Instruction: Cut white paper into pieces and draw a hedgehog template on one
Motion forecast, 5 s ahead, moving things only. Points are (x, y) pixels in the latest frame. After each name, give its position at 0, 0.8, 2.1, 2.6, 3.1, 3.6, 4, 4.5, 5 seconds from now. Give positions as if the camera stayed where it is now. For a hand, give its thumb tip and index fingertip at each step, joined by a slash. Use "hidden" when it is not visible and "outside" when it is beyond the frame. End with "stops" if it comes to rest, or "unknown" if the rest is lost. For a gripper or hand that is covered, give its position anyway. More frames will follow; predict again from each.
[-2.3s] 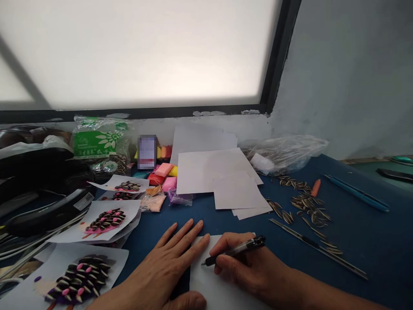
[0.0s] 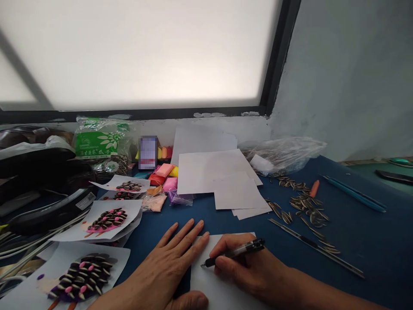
black pen: (234, 252) (234, 253) (235, 253) (236, 252) (237, 252) (241, 253) (244, 254) (245, 251) (248, 251)
right hand: (216, 260)/(212, 266) (218, 262)/(209, 261) (218, 261)/(210, 260) (219, 261)/(211, 260) (221, 262)/(211, 262) (226, 264)/(216, 266) (227, 265)/(219, 266) (225, 263)/(223, 262) (228, 261)/(227, 261)

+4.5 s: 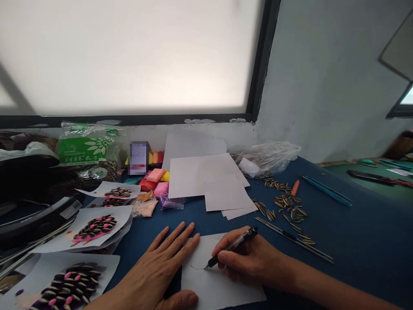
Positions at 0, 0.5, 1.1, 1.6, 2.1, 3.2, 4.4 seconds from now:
black pen: (232, 247) (235, 247) (235, 248) (234, 247) (233, 245) (234, 241) (236, 239)
right hand: (214, 260)/(212, 259) (216, 257)/(215, 258) (219, 256)/(214, 257) (220, 255)/(215, 261) (218, 251)/(214, 258) (218, 246)/(216, 252) (219, 242)/(215, 249)

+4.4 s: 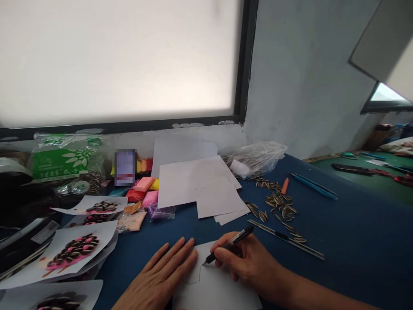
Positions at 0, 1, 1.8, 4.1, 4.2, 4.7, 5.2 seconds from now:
black pen: (228, 245) (233, 242) (234, 244) (247, 244) stops
left hand: outside/(204, 253) outside/(205, 254) outside/(205, 253) (195, 293)/(205, 244) (199, 295)/(211, 246) (215, 308)/(220, 249) (220, 309)/(224, 247)
right hand: (211, 250)/(207, 258) (215, 244)/(214, 255) (215, 248)/(213, 253) (228, 242)/(235, 258) (228, 242)/(236, 258) (229, 244)/(237, 259) (232, 244)/(238, 259)

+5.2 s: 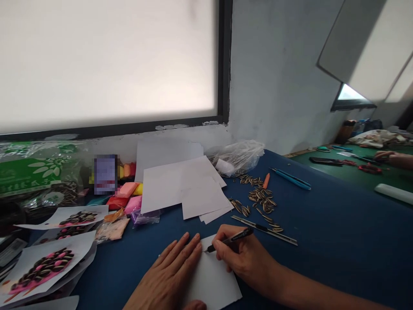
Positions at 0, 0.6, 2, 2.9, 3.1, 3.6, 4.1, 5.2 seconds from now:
black pen: (229, 239) (231, 240) (236, 241) (244, 245) (245, 245) (246, 246) (248, 243) (200, 268)
left hand: (204, 304)/(205, 245) (205, 306)/(210, 246) (202, 306)/(209, 248) (201, 305)/(208, 247) (202, 306)/(209, 248) (205, 303)/(207, 247) (185, 277)/(192, 235) outside/(184, 247)
right hand: (213, 240)/(220, 254) (215, 240)/(222, 254) (219, 242)/(229, 256) (225, 248)/(238, 259) (227, 248)/(239, 260) (229, 252)/(239, 262) (231, 245)/(242, 259) (178, 278)/(178, 283)

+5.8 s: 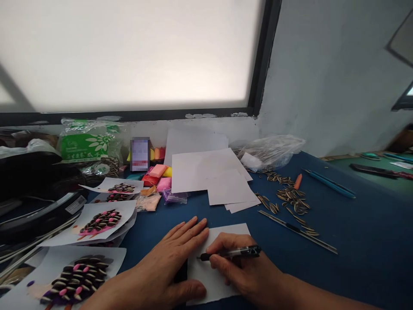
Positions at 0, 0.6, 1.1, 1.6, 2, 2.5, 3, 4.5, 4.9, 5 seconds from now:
black pen: (229, 254) (231, 255) (231, 255) (232, 257) (238, 259) (243, 260) (246, 260) (262, 252) (264, 247) (266, 246)
right hand: (210, 258)/(207, 259) (210, 259)/(210, 266) (211, 259)/(210, 264) (214, 259)/(212, 270) (221, 261)/(218, 271) (227, 263)/(226, 277) (229, 263)/(229, 277) (247, 260)/(253, 269) (253, 257)/(262, 266) (255, 257)/(262, 265)

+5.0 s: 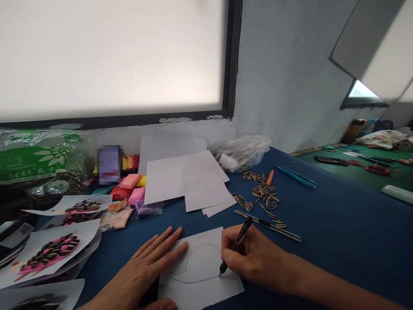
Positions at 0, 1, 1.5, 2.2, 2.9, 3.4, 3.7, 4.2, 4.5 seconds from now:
black pen: (236, 245) (239, 232) (239, 234) (233, 250) (223, 261) (219, 259) (221, 259) stops
left hand: (177, 307)/(191, 244) (176, 305)/(191, 244) (175, 309)/(190, 245) (179, 304)/(191, 243) (184, 301)/(193, 240) (185, 301)/(193, 240) stops
right hand: (227, 258)/(232, 265) (231, 243)/(238, 253) (232, 246)/(237, 254) (217, 254)/(220, 268) (203, 260)/(199, 269) (201, 257)/(194, 262) (201, 257)/(201, 270) stops

